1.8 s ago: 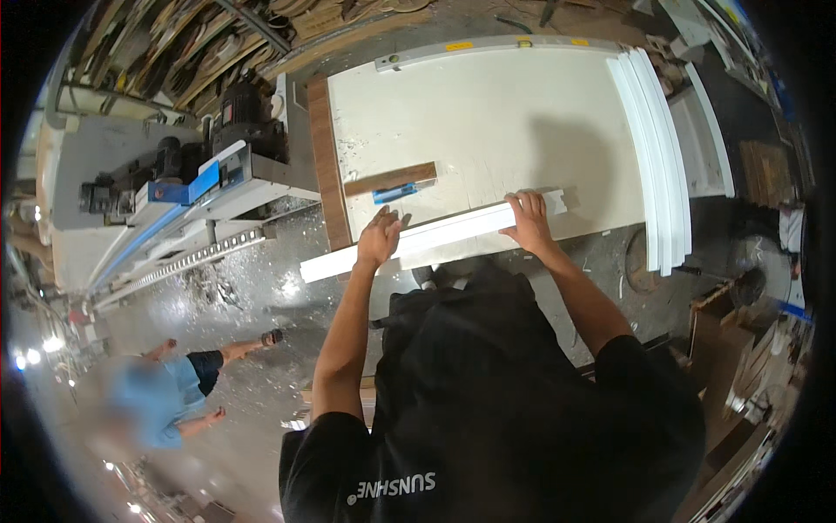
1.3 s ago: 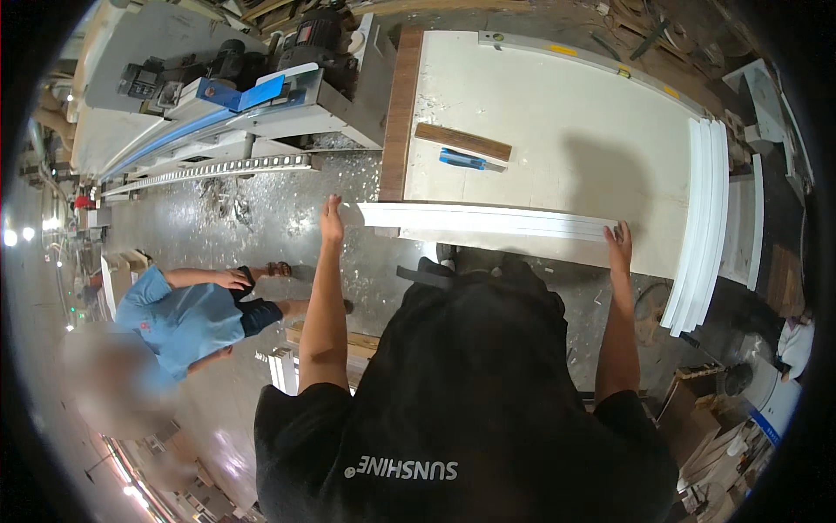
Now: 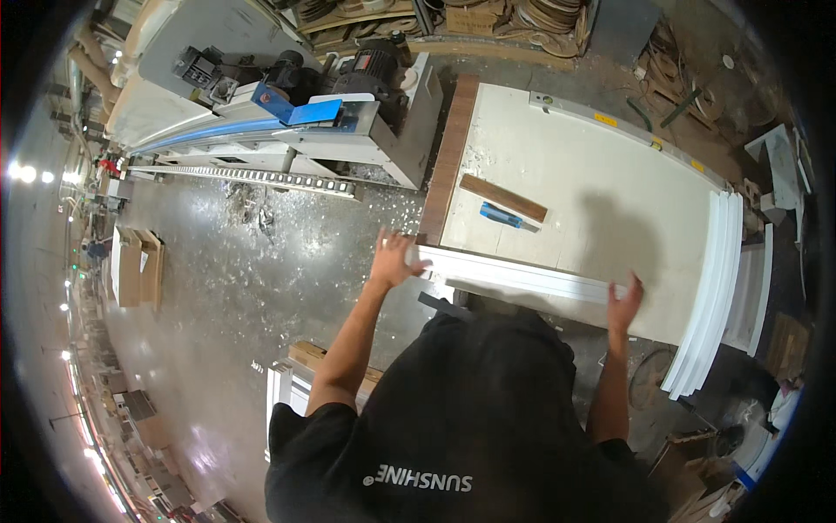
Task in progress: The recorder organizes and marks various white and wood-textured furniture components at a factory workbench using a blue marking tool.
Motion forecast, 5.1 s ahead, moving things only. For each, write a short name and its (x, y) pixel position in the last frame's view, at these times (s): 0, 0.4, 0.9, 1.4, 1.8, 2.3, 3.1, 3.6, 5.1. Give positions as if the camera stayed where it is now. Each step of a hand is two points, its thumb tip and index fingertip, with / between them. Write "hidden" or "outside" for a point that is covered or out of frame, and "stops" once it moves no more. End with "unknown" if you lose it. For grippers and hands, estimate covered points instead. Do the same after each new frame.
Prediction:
left hand: (423, 262)/(411, 234) (456, 276)/(456, 250) (469, 283)/(461, 255) (461, 280)/(455, 248) stops
right hand: (611, 284)/(633, 271) (541, 292)/(550, 267) (543, 296)/(554, 270) (537, 293)/(547, 269) (535, 294)/(547, 270) (535, 292)/(547, 270) (534, 293)/(547, 270) (536, 293)/(548, 267) (412, 322)/(416, 311)

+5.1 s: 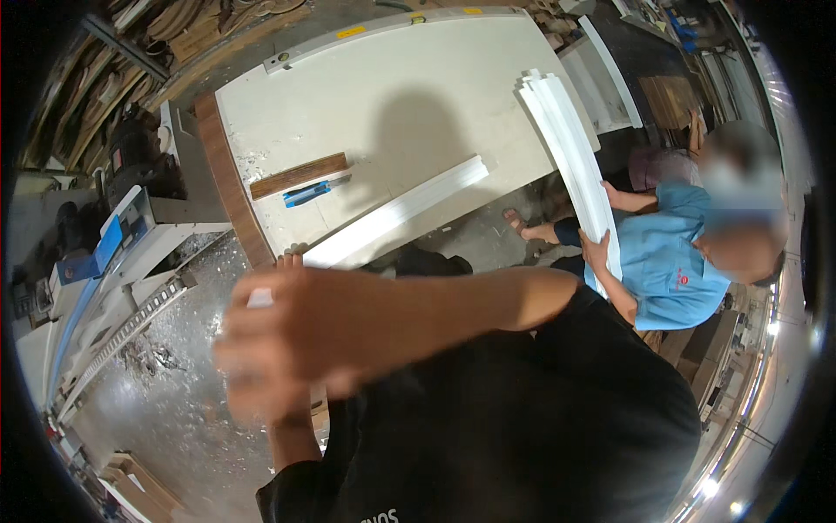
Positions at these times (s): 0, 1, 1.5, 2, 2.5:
bundle of white-edged particleboard strips: (370, 229) (348, 233) (355, 232) (372, 209) (369, 201)
single white-edged strip: hidden (120, 188) (120, 188) (234, 151) (368, 133)
left hand: (323, 270)/(297, 256) (323, 262)/(301, 230) (324, 266)/(305, 236) (268, 129)/(258, 98) (311, 163)/(300, 131)
right hand: (279, 391)/(269, 384) (391, 229)/(379, 198) (391, 229)/(381, 205) (366, 228)/(362, 196) (360, 223)/(358, 192)

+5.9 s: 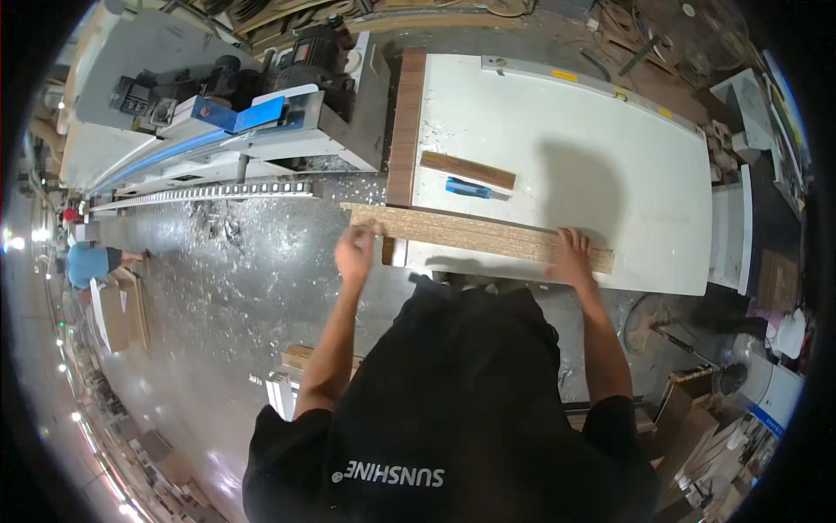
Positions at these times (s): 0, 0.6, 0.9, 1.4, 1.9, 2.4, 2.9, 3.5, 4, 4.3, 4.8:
bundle of white-edged particleboard strips: (478, 235) (478, 234) (478, 235) (483, 235) (488, 234) (505, 235) (505, 235) (505, 235) (482, 229) stops
blue utility knife: (470, 188) (470, 188) (470, 188) (470, 188) (470, 188) (470, 188) (483, 179) (467, 210) (317, 242) (330, 247) (356, 241)
left hand: (374, 234)/(368, 230) (338, 215)/(342, 204) (335, 215)/(343, 205) (336, 216)/(344, 206) (324, 214)/(331, 204) (450, 197)/(453, 179) (456, 187)/(458, 167) (458, 218)/(458, 198) (321, 252)/(319, 235) (333, 255)/(334, 241) (358, 249)/(359, 235)
right hand: (550, 266)/(561, 228) (605, 245)/(614, 240) (611, 247)/(614, 241) (613, 249)/(613, 242) (608, 248)/(606, 240) (615, 287)/(612, 278) (592, 292)/(596, 288) (582, 267)/(591, 262) (491, 257)/(511, 228) (448, 253)/(458, 209) (438, 242)/(439, 205)

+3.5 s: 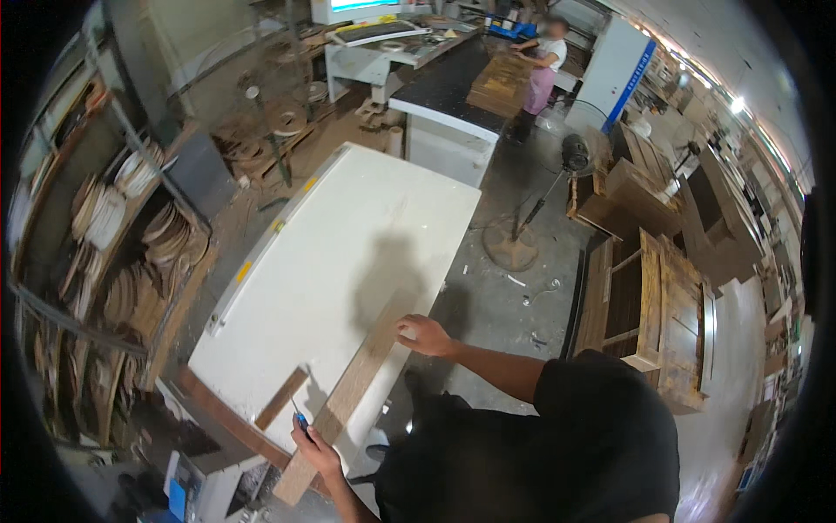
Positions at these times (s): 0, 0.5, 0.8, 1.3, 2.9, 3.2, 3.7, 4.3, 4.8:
bundle of white-edged particleboard strips: (347, 392) (339, 404) (334, 415) (337, 410) (353, 395) (350, 399) stops
blue utility knife: (302, 421) outside (299, 522) (302, 504) (291, 501) stops
left hand: (308, 428)/(296, 418) outside/(288, 519) (311, 518)/(302, 511) (315, 500)/(306, 493) (305, 490)/(299, 491) (300, 497)/(295, 497) (299, 497)/(294, 496) (297, 498)/(292, 497) (293, 498)/(286, 495)
right hand: (398, 337)/(398, 326) (358, 413)/(339, 388) (343, 443)/(308, 420) (333, 443)/(302, 429) (432, 283)/(429, 270) (416, 296)/(423, 285) (415, 301)/(420, 291) (409, 301)/(413, 291) (407, 303)/(410, 291)

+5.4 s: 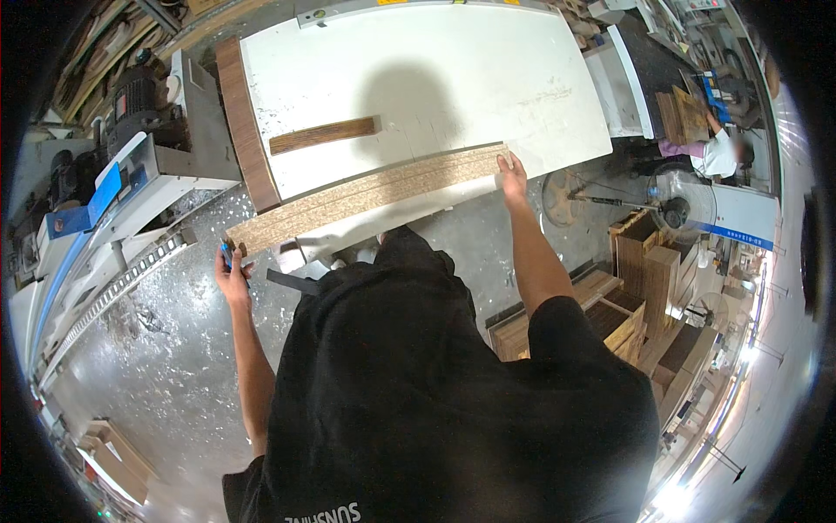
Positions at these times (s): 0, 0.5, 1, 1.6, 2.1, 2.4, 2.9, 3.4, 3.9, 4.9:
bundle of white-edged particleboard strips: (367, 194) (366, 194) (367, 192) (355, 197) (325, 208) (311, 212) (300, 215) stops
blue utility knife: (226, 250) (224, 248) (222, 246) (216, 264) (248, 279) (263, 270) (265, 264) (263, 259) (265, 263) (264, 250)
left hand: (237, 249)/(231, 244) (236, 246)/(229, 239) (235, 245)/(229, 237) (223, 265)/(222, 257) (245, 285)/(251, 271) (260, 278)/(265, 266) (257, 270)/(270, 254) (257, 265)/(267, 252) (259, 268)/(269, 257) (257, 256)/(266, 245)
right hand: (498, 156)/(505, 150) (495, 149)/(503, 145) (495, 150)/(503, 145) (468, 142)/(496, 129) (265, 260)/(245, 208) (269, 246)/(258, 208) stops

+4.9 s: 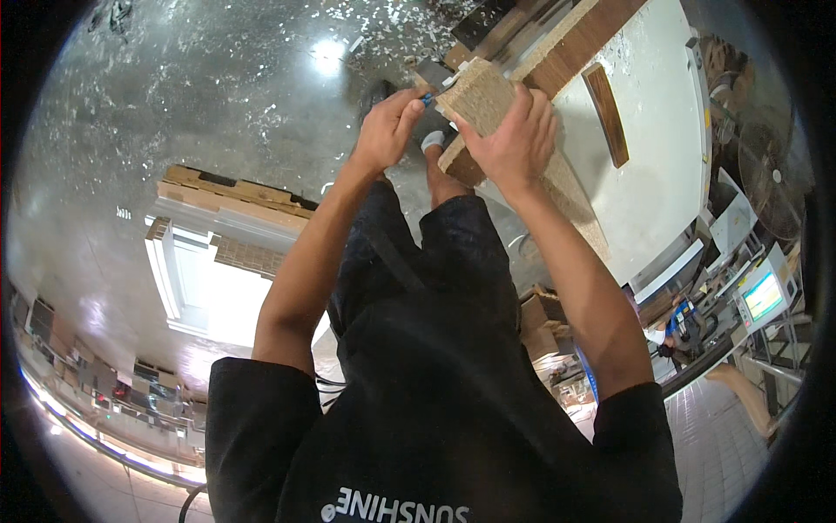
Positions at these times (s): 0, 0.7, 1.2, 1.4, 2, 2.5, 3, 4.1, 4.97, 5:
bundle of white-edged particleboard strips: (545, 157) (542, 158) (543, 159) (544, 158) (547, 160) (553, 171) (566, 195) (559, 188) (546, 194) (550, 197)
blue utility knife: (428, 98) (431, 92) (442, 81) (449, 75) (459, 68) (357, 74) (504, 78) (575, 141) stops
left hand: (422, 100)/(427, 90) (422, 94)/(432, 85) (433, 84)/(441, 74) (436, 79)/(442, 70) (451, 71)/(452, 64) (354, 79)/(363, 85) (507, 90)/(504, 60) (505, 200)/(506, 180) (563, 249)/(568, 223) (564, 251)/(568, 225)
right hand: (461, 117)/(515, 85) (461, 115)/(519, 83) (461, 116)/(517, 86) (460, 117)/(517, 85) (465, 115)/(521, 84) (457, 120)/(508, 83) (460, 128)/(517, 94) (546, 202)/(576, 183) (542, 250)/(559, 214) (543, 254)/(560, 217)

